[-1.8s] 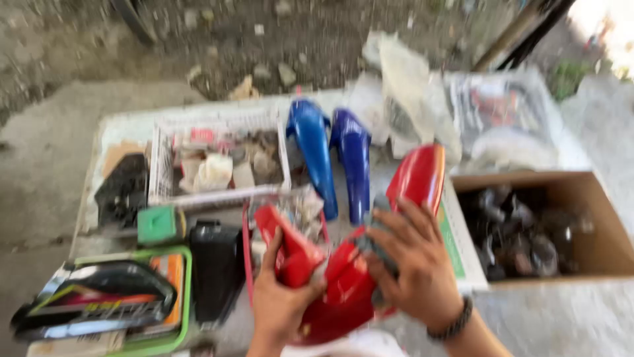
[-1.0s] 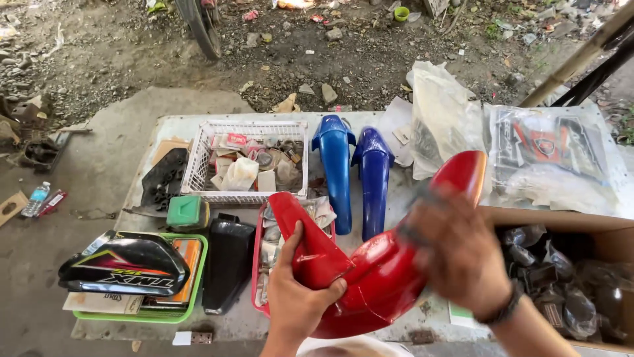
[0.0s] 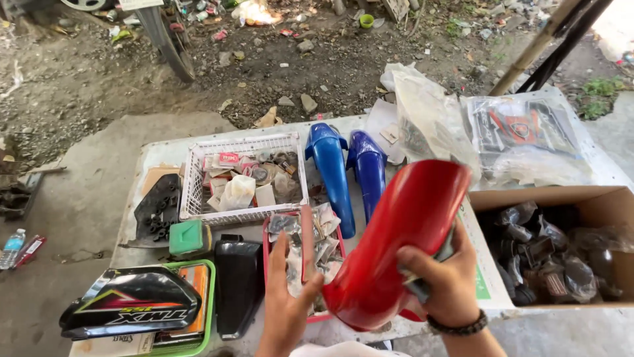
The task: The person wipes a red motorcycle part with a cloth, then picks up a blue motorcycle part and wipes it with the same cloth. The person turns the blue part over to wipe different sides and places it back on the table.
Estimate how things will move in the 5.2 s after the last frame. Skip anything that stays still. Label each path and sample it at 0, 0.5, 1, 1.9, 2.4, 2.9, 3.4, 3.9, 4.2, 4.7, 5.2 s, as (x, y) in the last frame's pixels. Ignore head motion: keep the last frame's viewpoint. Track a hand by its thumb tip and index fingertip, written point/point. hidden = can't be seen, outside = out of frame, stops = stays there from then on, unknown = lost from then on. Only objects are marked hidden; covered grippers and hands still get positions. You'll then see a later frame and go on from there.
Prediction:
red motorcycle fender: (394, 244) (336, 277) (338, 286) (382, 256) (377, 280) (336, 250) (345, 221) (368, 240) (377, 197) (396, 190) (374, 221)
grey wiping cloth: (428, 273) (345, 332) (388, 331) (425, 300) (418, 351) (432, 254) (417, 209) (376, 192) (333, 233) (374, 255) (399, 228)
left hand: (319, 278)/(287, 235) (345, 321)/(300, 255) (349, 321)/(316, 267) (331, 286)/(323, 283) (345, 254)/(370, 265) (349, 277)/(301, 232) (368, 287)/(313, 226) (390, 319)/(340, 253) (380, 323)/(328, 264) (387, 327)/(343, 271) (385, 325)/(348, 263)
right hand: (407, 257)/(423, 216) (335, 320)/(348, 281) (377, 306)/(376, 298) (438, 270)/(432, 256) (427, 352)/(416, 343) (436, 245)/(445, 219) (417, 201)/(427, 175) (359, 197)/(358, 165) (339, 313)/(324, 248) (360, 297)/(344, 250) (389, 215)/(383, 192)

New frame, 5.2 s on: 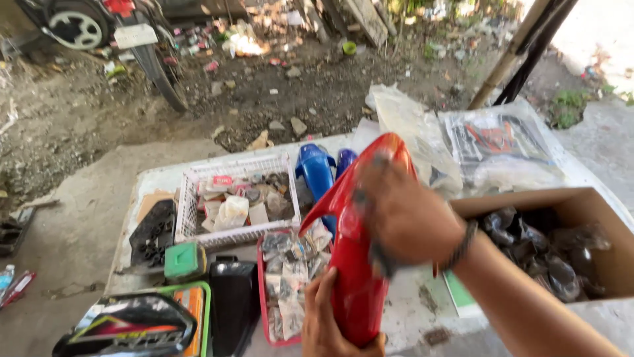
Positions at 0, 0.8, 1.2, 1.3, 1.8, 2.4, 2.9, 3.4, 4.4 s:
red motorcycle fender: (357, 230) (360, 241) (398, 271) (381, 261) (390, 228) (411, 232) (408, 250) (401, 266) (401, 269)
grey wiping cloth: (376, 233) (382, 262) (413, 243) (397, 288) (349, 315) (423, 301) (434, 292) (426, 297) (425, 312)
left hand: (373, 331)/(334, 271) (372, 338)/(339, 275) (379, 351)/(359, 279) (383, 351)/(358, 284) (371, 333)/(340, 272) (437, 311)/(393, 255) (441, 304)/(401, 265) (434, 312)/(397, 277) (415, 329)/(392, 290)
right hand: (367, 222)/(360, 201) (361, 220)/(365, 208) (399, 198)/(393, 194) (376, 243)/(382, 235) (340, 290)/(338, 266) (424, 267)/(421, 255) (419, 269)/(423, 261) (414, 279)/(417, 266) (412, 304)/(420, 276)

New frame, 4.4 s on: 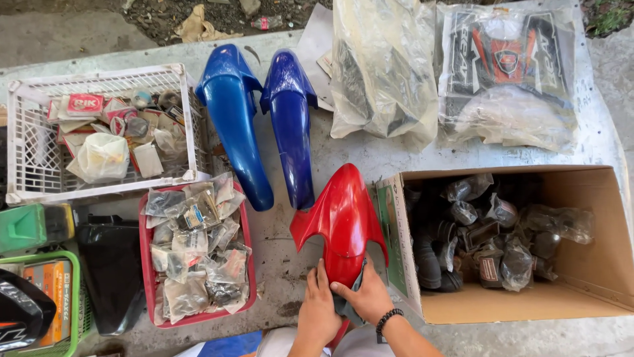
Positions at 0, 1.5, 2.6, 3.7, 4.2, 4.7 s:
red motorcycle fender: (344, 228) (336, 209) (341, 251) stops
dark blue motorcycle fender: (290, 121) (290, 121) (289, 97) (276, 31) (267, 226) outside
grey wiping cloth: (349, 297) (348, 284) (310, 137) (339, 102) (361, 302) outside
left hand: (337, 308)/(320, 263) (330, 274)/(313, 241) (294, 134)/(274, 122) (270, 86)/(240, 29) (300, 321)/(221, 235) outside/(166, 274)
right hand: (336, 287)/(357, 249) (343, 269)/(350, 249) (312, 128)/(321, 116) (351, 97)/(346, 44) (363, 300)/(372, 200) outside/(310, 329)

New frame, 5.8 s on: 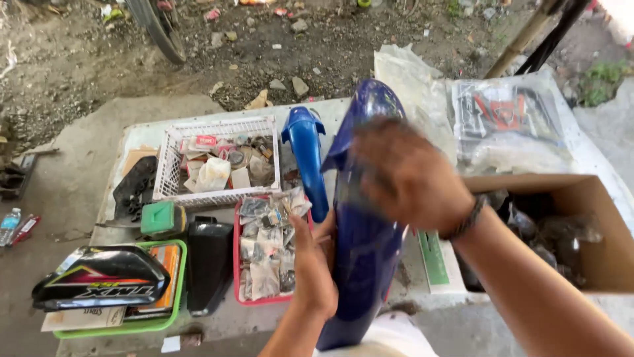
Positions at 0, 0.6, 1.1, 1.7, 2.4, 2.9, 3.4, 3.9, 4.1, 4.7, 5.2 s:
dark blue motorcycle fender: (369, 213) (382, 188) (399, 184) (430, 204) (445, 211) (383, 186) (397, 186) (394, 183) (390, 181) (357, 138) (342, 219)
grey wiping cloth: (367, 178) (351, 255) (362, 265) (470, 137) (443, 199) (409, 169) (435, 160) (465, 159) (455, 179) (393, 208) (350, 299)
left hand: (290, 219)/(358, 198) (281, 226)/(359, 213) (306, 232)/(372, 225) (350, 248)/(371, 244) (385, 261)/(386, 230) (337, 243)/(344, 220) (342, 243)/(350, 219) (349, 245)/(353, 218) (338, 242)/(349, 218) (370, 221)/(305, 153) (324, 274)/(272, 219)
right hand: (365, 182)/(354, 145) (343, 266)/(338, 225) (371, 301)/(349, 266) (454, 145)/(456, 102) (446, 198)/(421, 167) (415, 150)/(438, 107) (441, 140)/(452, 108) (435, 181)/(440, 129) (465, 148)/(447, 141) (400, 195)/(399, 195) (353, 299)/(349, 271)

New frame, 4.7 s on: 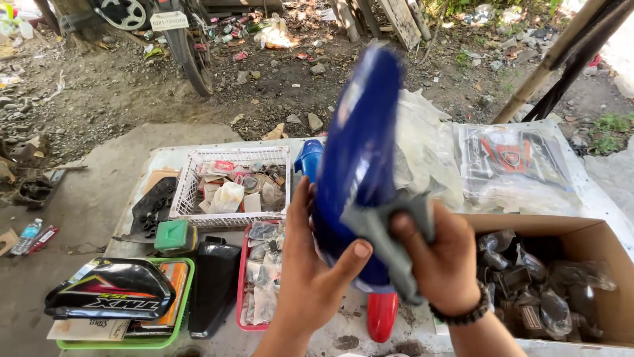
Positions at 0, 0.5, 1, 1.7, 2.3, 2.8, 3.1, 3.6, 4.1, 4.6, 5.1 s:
dark blue motorcycle fender: (359, 169) (341, 244) (343, 262) (384, 252) (409, 273) (403, 280) (401, 278) (423, 294) (406, 283) (398, 286) (403, 289)
grey wiping cloth: (391, 236) (345, 323) (393, 235) (353, 299) (349, 293) (350, 302) (357, 300) (355, 317) (339, 297) (335, 297) (334, 286)
left hand: (366, 246)/(310, 179) (322, 297)/(275, 241) (351, 296)/(312, 219) (360, 309)/(343, 233) (361, 296)/(354, 250) (344, 285)/(350, 257) (351, 298)/(353, 258) (351, 296)/(360, 272) (345, 280)/(350, 256) (344, 288)/(345, 257) (342, 290)/(333, 259)
right hand: (398, 224)/(397, 224) (348, 322)/(346, 294) (409, 227)/(422, 214) (349, 283)/(349, 276) (339, 320)/(349, 300) (350, 323)/(341, 296) (339, 312)/(330, 283) (350, 324)/(357, 328) (333, 300)/(334, 304) (331, 317)/(337, 326) (329, 303)/(338, 305)

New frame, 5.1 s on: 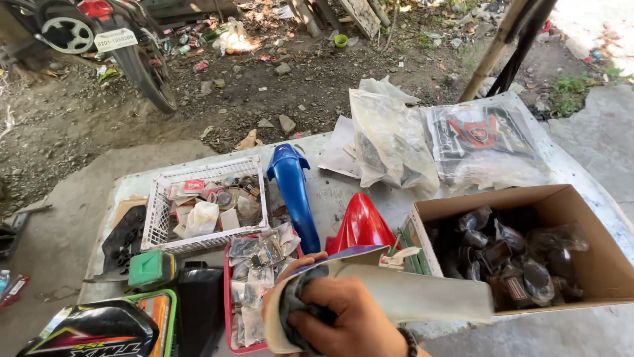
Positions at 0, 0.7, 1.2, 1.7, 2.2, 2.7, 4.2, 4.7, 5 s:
dark blue motorcycle fender: (374, 293) (342, 300) (331, 275) (325, 251) (345, 233) (343, 227) (372, 196) (379, 201) (382, 216)
grey wiping cloth: (302, 302) (376, 327) (412, 319) (405, 343) (418, 324) (386, 204) (422, 206) (359, 236) (328, 297)
left hand: (312, 304)/(302, 272) (350, 336)/(340, 267) (269, 272)/(269, 251) (268, 278)/(329, 250) (343, 286)/(373, 267) (367, 310)/(362, 273) (352, 300)/(318, 247) (361, 313)/(316, 246) (365, 326)/(325, 251)
right hand: (298, 321)/(309, 322) (361, 287)/(373, 315) (402, 340)/(369, 304) outside/(387, 345) (408, 345)/(386, 326) (384, 233)/(389, 207) (384, 221)/(393, 198) (343, 277)/(362, 222) (337, 321)/(336, 253)

